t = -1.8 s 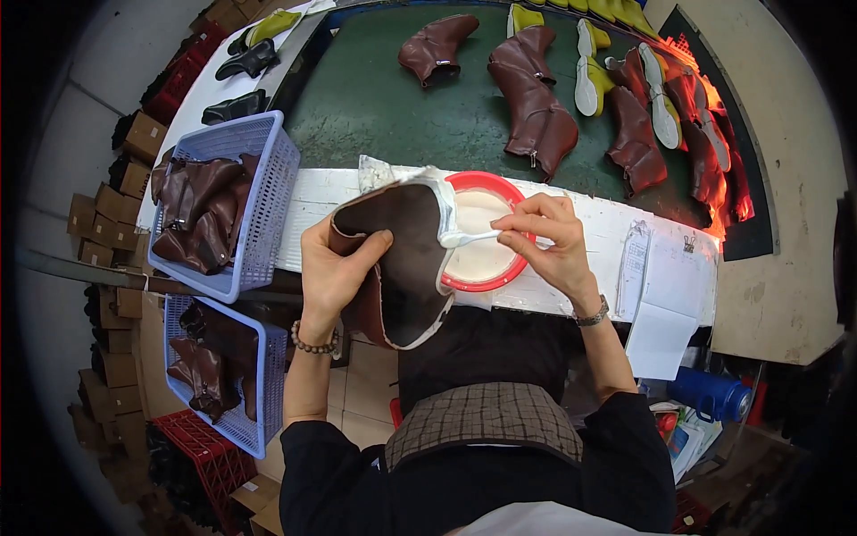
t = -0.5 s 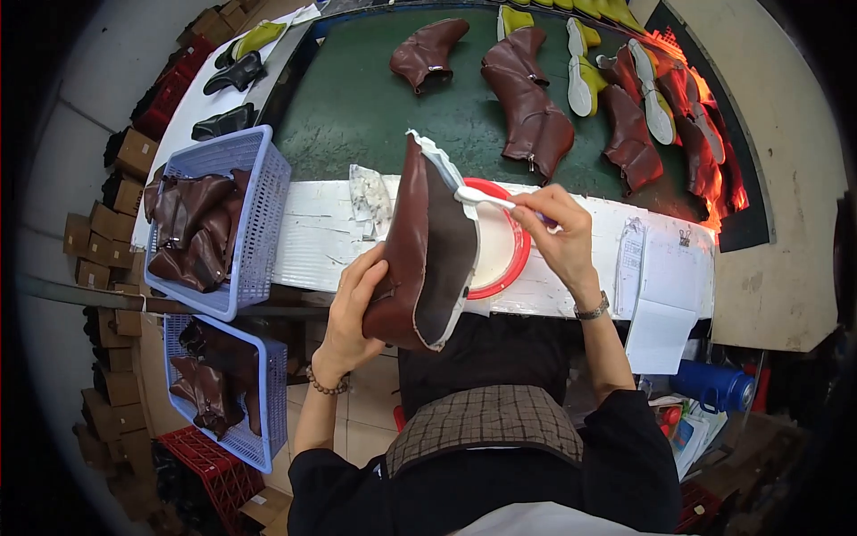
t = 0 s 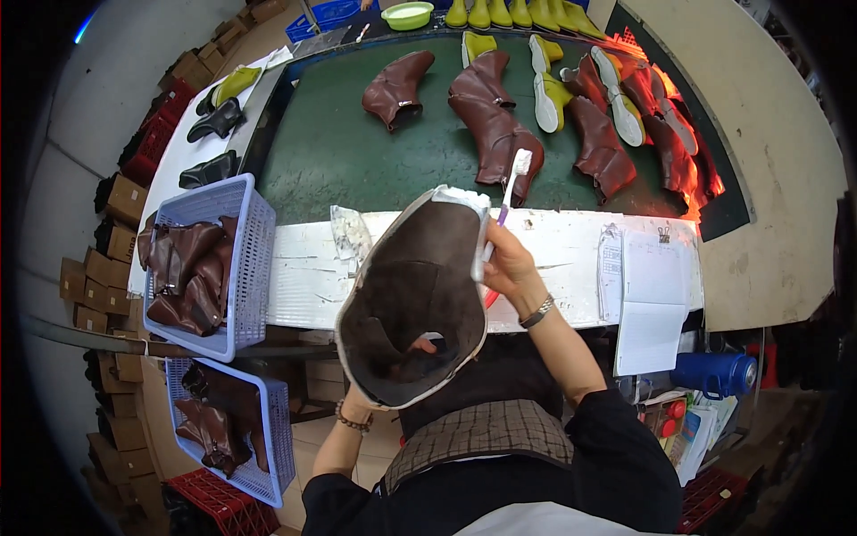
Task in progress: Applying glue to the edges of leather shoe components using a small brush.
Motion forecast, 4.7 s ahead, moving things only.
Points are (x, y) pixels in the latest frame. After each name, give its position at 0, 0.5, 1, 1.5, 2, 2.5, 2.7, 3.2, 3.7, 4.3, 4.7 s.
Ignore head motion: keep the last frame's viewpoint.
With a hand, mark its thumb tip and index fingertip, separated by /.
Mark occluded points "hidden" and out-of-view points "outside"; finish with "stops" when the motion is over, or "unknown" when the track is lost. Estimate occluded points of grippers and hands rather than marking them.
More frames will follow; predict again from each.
white and purple toothbrush: (510, 192) (527, 206) (541, 221) (547, 266) (509, 248) stops
brown leather boot upper: (412, 297) (421, 305) (363, 294) (321, 260) (319, 252) stops
left hand: (410, 390)/(403, 327) (415, 398)/(409, 336) (379, 374)/(355, 325) (353, 324)/(292, 278) (334, 296)/(302, 265) stops
right hand: (485, 216)/(464, 227) (498, 231)/(475, 239) (540, 241)/(543, 219) (554, 271)/(561, 265) (516, 254)/(514, 241) stops

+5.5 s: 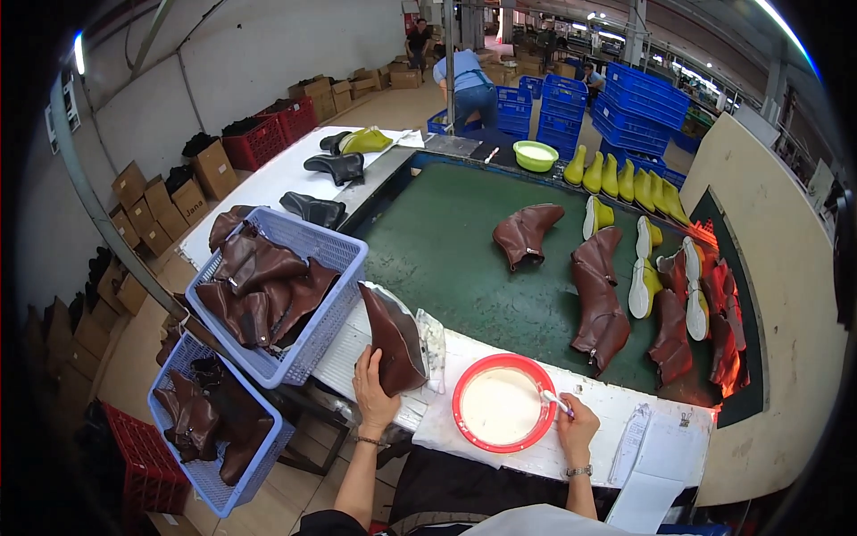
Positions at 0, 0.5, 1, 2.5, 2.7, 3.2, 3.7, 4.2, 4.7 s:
white and purple toothbrush: (558, 403) (563, 381) (544, 394) (537, 378) (543, 387) (506, 380) (605, 359) (605, 387) (577, 420)
brown leather boot upper: (386, 339) (381, 339) (460, 368) (418, 401) (422, 404) (486, 450) (466, 329) (516, 295) (517, 300)
right hand: (564, 405)/(565, 396) (565, 400)/(569, 384) (553, 404)/(557, 389) (552, 386)/(553, 373) (558, 391)/(560, 381) (526, 380)/(523, 368) (597, 371)/(588, 373) (600, 398)/(617, 385) (576, 430)/(584, 427)

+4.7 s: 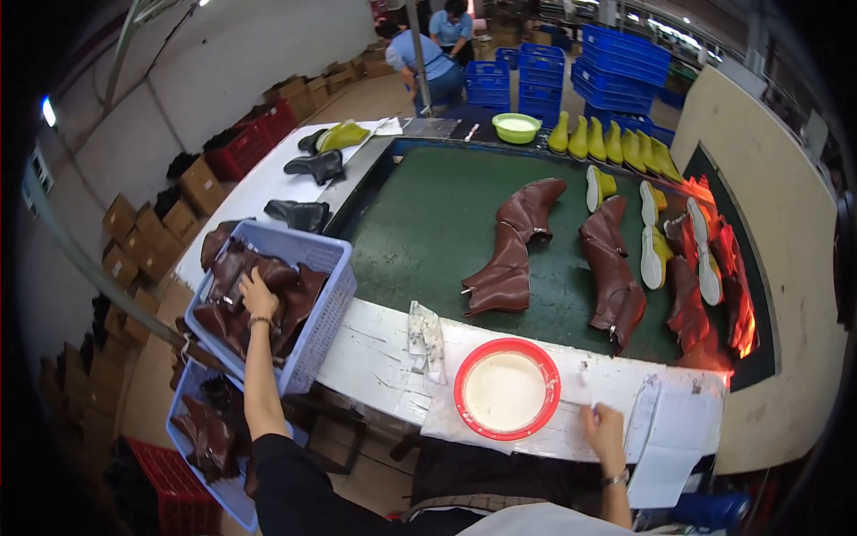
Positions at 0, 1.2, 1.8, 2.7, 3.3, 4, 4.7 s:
white and purple toothbrush: (584, 401) (611, 360) (591, 389) (564, 377) (527, 393) (538, 393) (548, 384)
brown leather boot upper: (254, 275) (382, 373) (387, 369) (445, 414) (448, 402) (394, 368) (409, 358)
left hand: (271, 295)/(257, 266) (375, 355)/(375, 333) (386, 369)/(365, 320) (448, 414)/(449, 371) (450, 398)/(445, 357) (411, 413)/(375, 346) (397, 408)/(393, 366)
right hand: (584, 412)/(591, 407) (604, 371)/(604, 374) (584, 401)/(587, 396) (576, 388)/(577, 380) (542, 400)/(544, 390) (550, 399)/(554, 394) (559, 394)/(562, 387)

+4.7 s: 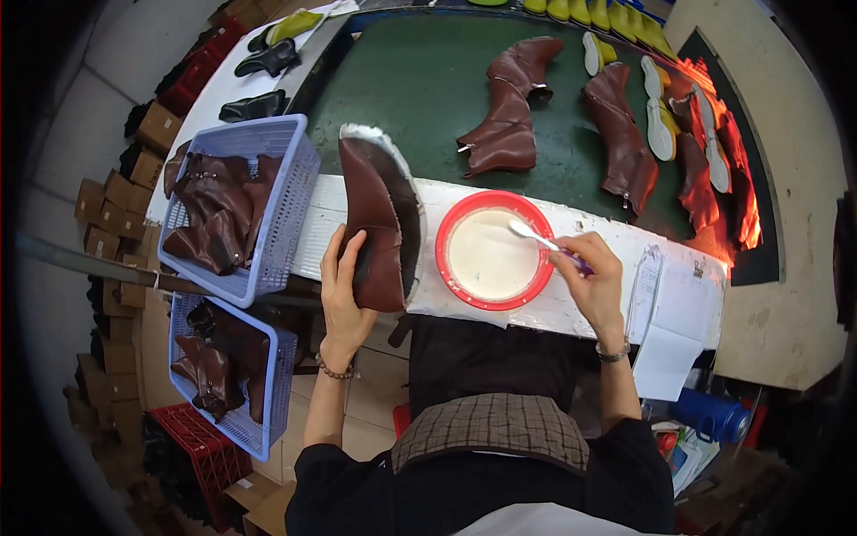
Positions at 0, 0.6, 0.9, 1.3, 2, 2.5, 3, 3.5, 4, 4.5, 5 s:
white and purple toothbrush: (544, 241) (535, 219) (502, 277) (532, 247) (521, 256) (502, 239) (495, 250) (586, 186) (578, 197) (590, 204) (591, 195)
brown leather boot upper: (380, 221) (443, 212) (419, 176) (393, 224) (391, 275) (450, 295) (481, 311) (357, 225) (375, 157) (426, 71) (427, 64)
left hand: (375, 283)/(363, 233) (430, 275)/(408, 226) (425, 238)/(395, 193) (362, 269)/(363, 245) (346, 293)/(348, 256) (388, 319)/(408, 292) (421, 330)/(449, 307) (353, 286)/(365, 253) (372, 196)/(376, 187) (437, 97)/(406, 92) (212, 307)/(194, 294)
right hand: (557, 254)/(560, 245) (545, 230)/(551, 215) (523, 284)/(526, 269) (545, 251)/(551, 249) (542, 262)/(543, 245) (528, 244)/(526, 233) (525, 246)/(523, 235) (584, 199)/(575, 200) (577, 213)/(574, 210) (588, 219)/(582, 215) (589, 209)/(583, 204)

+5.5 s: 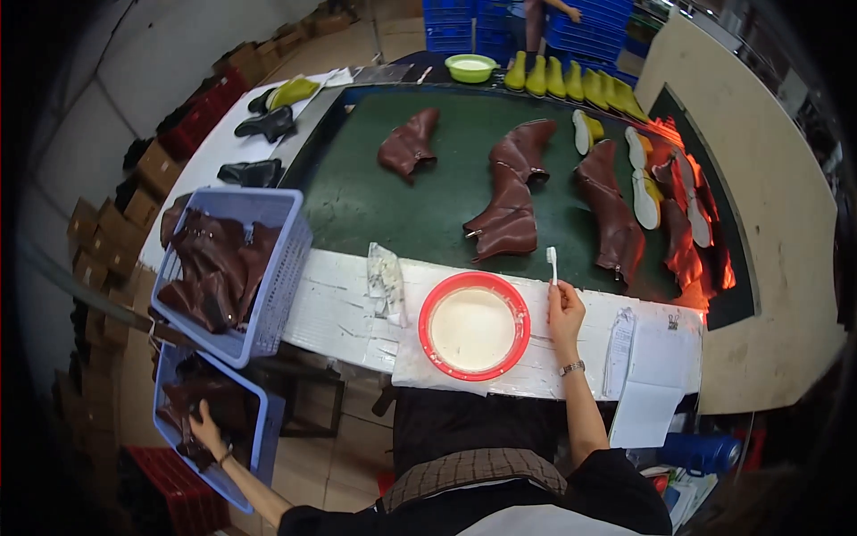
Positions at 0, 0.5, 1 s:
brown leather boot upper: (214, 406) (282, 345) (352, 308)
left hand: (201, 400)/(188, 401) (251, 352)/(238, 332) (316, 316)/(306, 290)

